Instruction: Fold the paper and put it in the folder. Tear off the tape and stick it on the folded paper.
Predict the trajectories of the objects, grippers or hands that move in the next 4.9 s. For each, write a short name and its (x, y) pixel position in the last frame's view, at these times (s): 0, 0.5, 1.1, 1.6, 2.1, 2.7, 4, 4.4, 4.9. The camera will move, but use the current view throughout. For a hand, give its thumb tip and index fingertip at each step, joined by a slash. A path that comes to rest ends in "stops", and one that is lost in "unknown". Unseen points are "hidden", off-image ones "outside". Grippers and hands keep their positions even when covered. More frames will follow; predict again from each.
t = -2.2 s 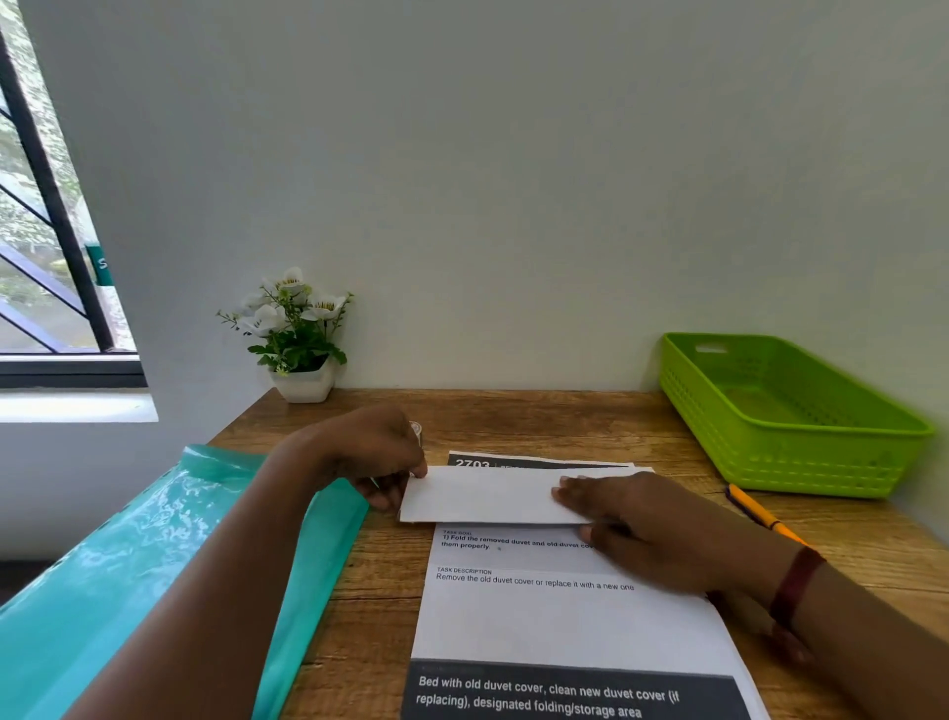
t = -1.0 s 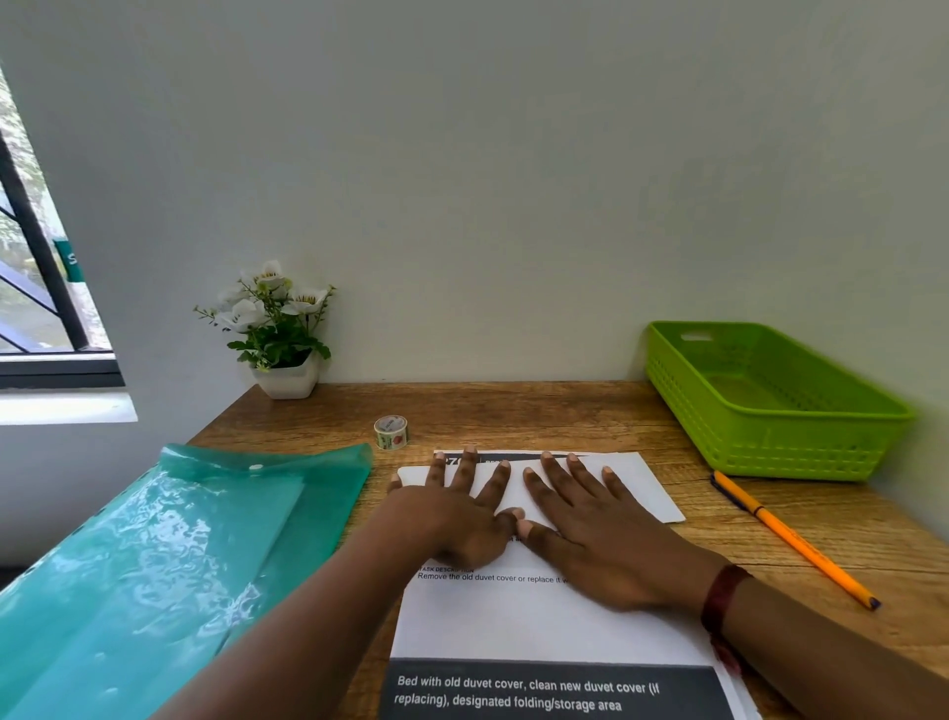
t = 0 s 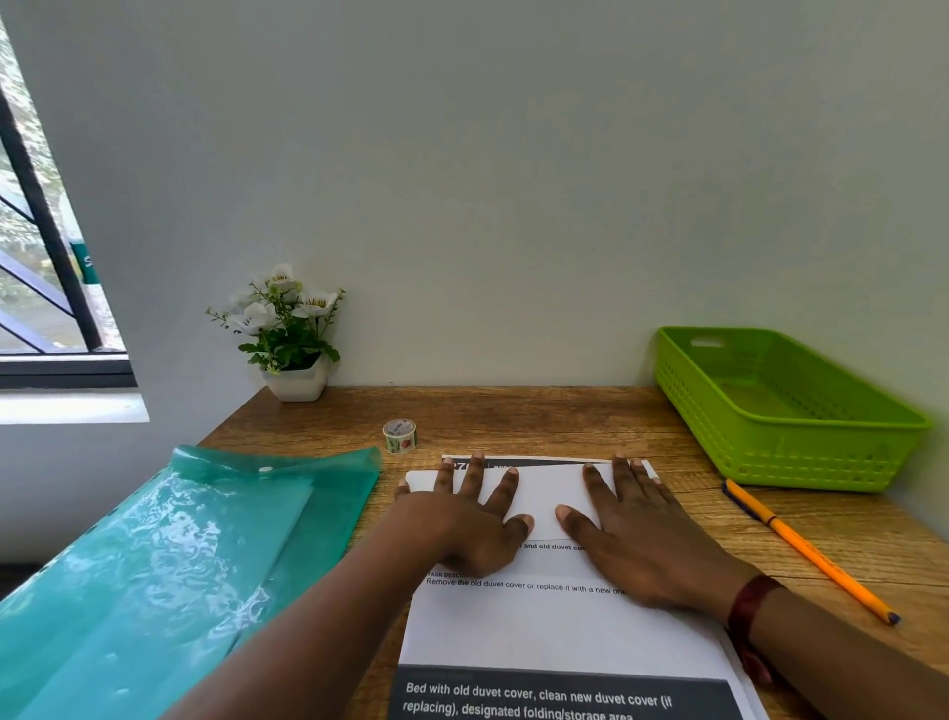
small patterned tape roll: (399, 435) (405, 430) (411, 425) (542, 411) (583, 423) (585, 434) (582, 431) (589, 435) (592, 473)
left hand: (530, 519)/(515, 467) (472, 449)/(456, 415) (410, 430)/(417, 436) (537, 429)/(547, 432) (567, 449)/(576, 441) (569, 462)/(577, 446) (569, 457)/(575, 450) (547, 418)/(543, 426) (588, 492)/(585, 477)
right hand: (563, 505)/(588, 454) (571, 466)/(578, 434) (569, 477)/(567, 443) (566, 452)/(564, 420) (585, 436)/(584, 409) (591, 436)/(590, 420) (582, 445)/(586, 404) (594, 437)/(590, 400) (584, 459)/(572, 418)

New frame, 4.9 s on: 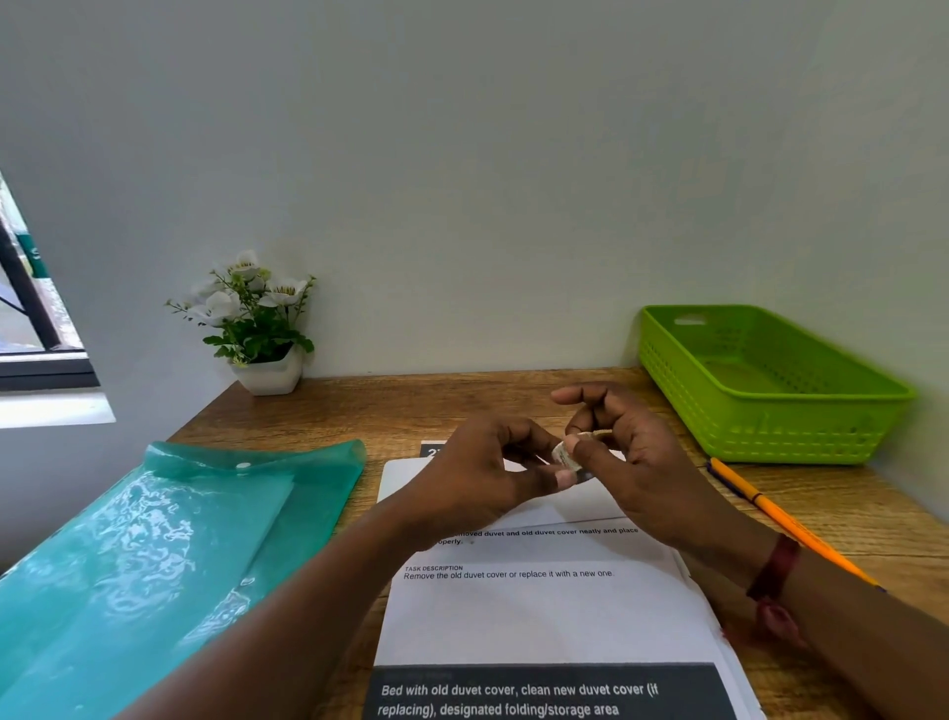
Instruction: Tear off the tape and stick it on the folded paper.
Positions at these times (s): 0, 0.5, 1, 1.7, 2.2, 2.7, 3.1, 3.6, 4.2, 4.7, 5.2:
small patterned tape roll: (569, 457) (557, 430) (550, 420) (551, 418) (552, 419) (553, 424) (551, 421) (553, 416) stops
left hand: (570, 476)/(567, 461) (564, 448)/(551, 447) (558, 448)/(550, 438) (560, 445)/(554, 426) (565, 444)/(555, 430) (564, 451)/(553, 435) (560, 445)/(549, 427) (556, 443)/(549, 428) (560, 438)/(551, 428) stops
right hand: (565, 443)/(552, 400) (562, 436)/(574, 420) (566, 432)/(575, 421) (572, 427)/(578, 417) (576, 428)/(579, 415) (571, 426)/(578, 426) (567, 430)/(576, 422) (568, 424)/(575, 424) (576, 420)/(577, 412) stops

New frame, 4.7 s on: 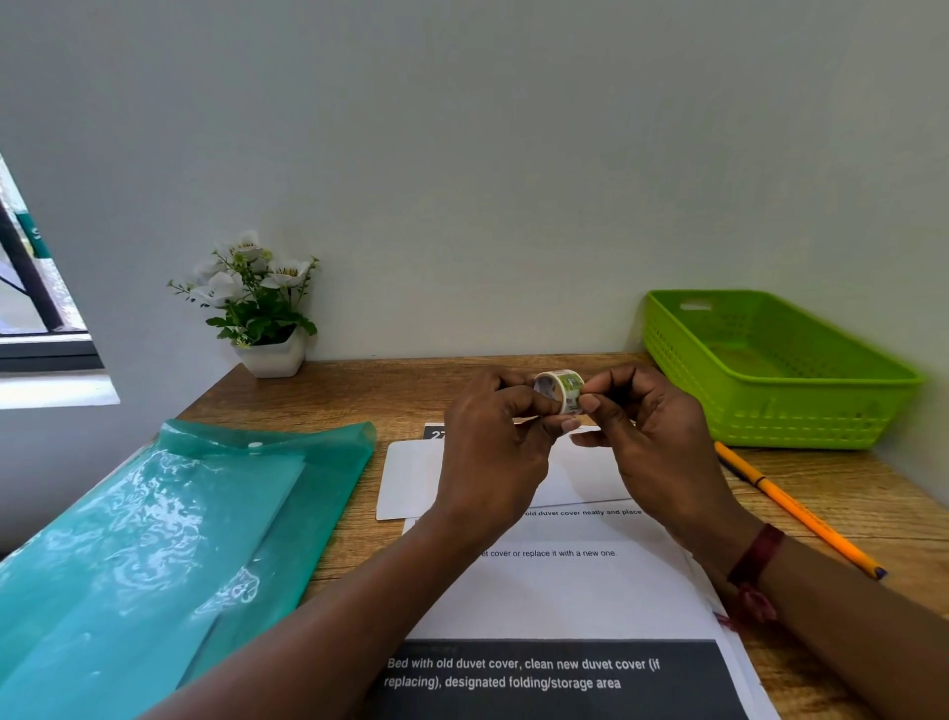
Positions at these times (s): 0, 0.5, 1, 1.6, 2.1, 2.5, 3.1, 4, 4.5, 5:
right hand: (581, 398)/(584, 394) (581, 399)/(585, 395) (584, 395)/(590, 390) (583, 393)/(589, 392) (577, 395)/(591, 375) (577, 400)/(585, 395) (576, 400)/(580, 393) stops

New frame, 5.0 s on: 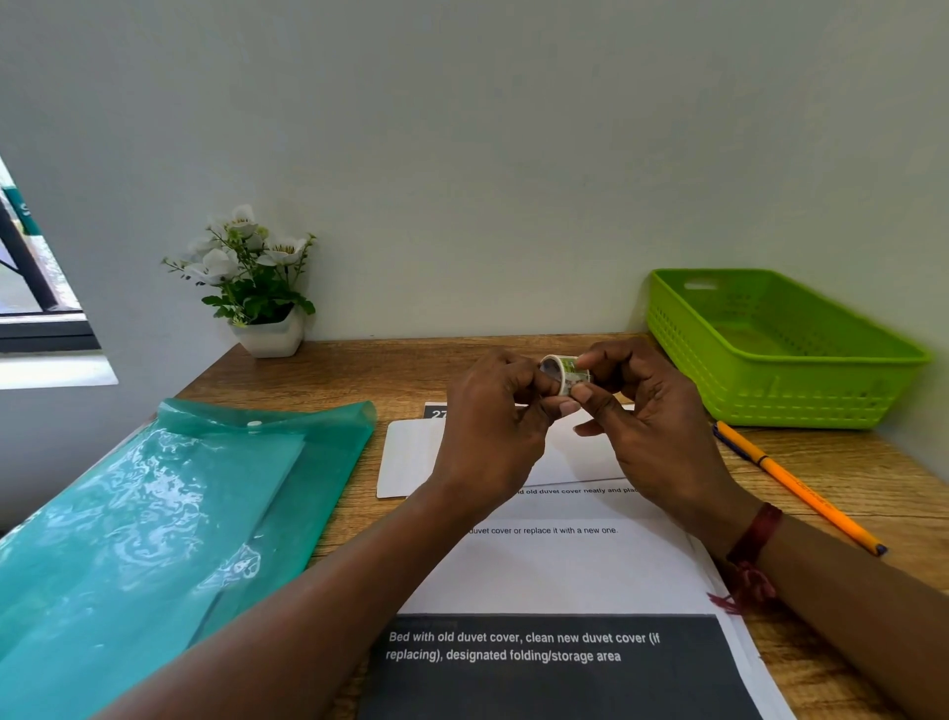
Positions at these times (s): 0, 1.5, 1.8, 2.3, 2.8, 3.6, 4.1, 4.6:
right hand: (571, 386)/(577, 368) (571, 388)/(576, 379) (571, 388)/(584, 373) (567, 390)/(576, 388) (578, 380)/(585, 371) (583, 380)/(587, 375) (587, 375)/(581, 378) (576, 379)/(586, 366)

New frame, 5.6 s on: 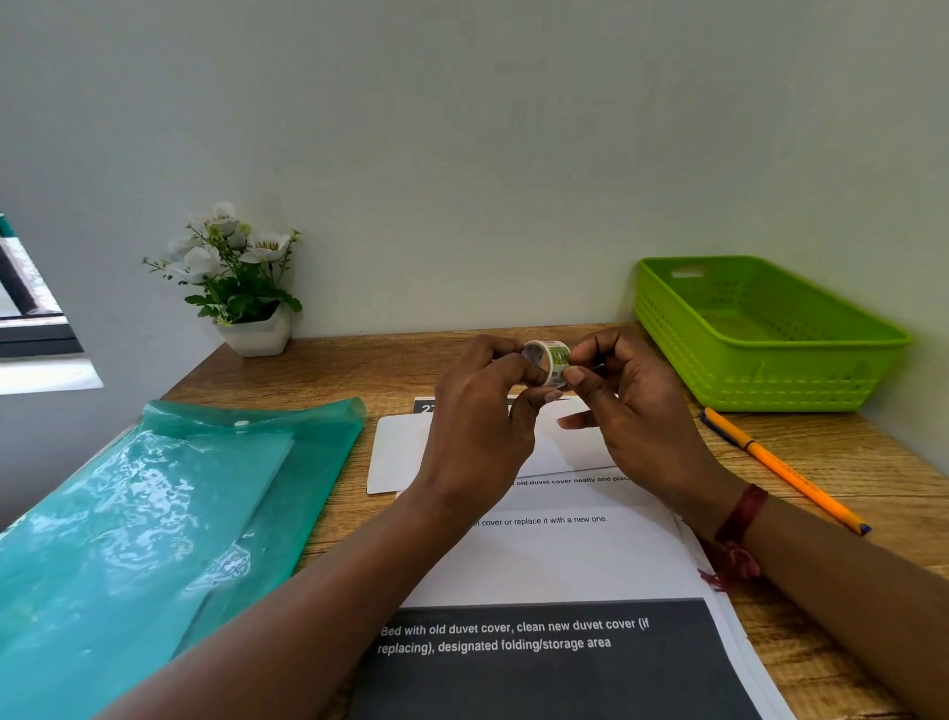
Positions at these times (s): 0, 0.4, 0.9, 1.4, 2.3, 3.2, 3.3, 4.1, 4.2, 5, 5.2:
left hand: (544, 388)/(540, 378) (545, 391)/(540, 378) (543, 390)/(540, 378) (549, 386)/(537, 384) (554, 383)/(537, 386) (543, 387)/(537, 381) (544, 390)/(539, 380) (557, 389)/(543, 386) (558, 387)/(545, 388) (557, 381)/(552, 392) (553, 385)/(552, 397)

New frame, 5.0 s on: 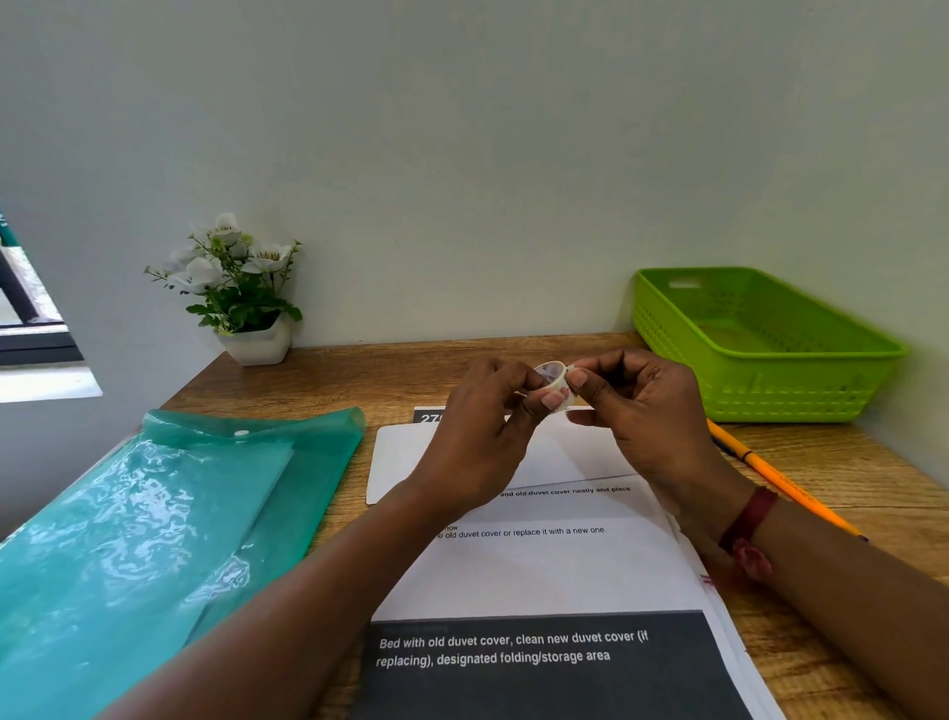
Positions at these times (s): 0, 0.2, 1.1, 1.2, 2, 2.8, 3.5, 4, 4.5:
left hand: (556, 392)/(551, 403) (552, 396)/(551, 408) (537, 382)/(542, 401) (535, 383)/(540, 402) (533, 387)/(536, 408) (531, 388)/(539, 413) (532, 382)/(539, 407) stops

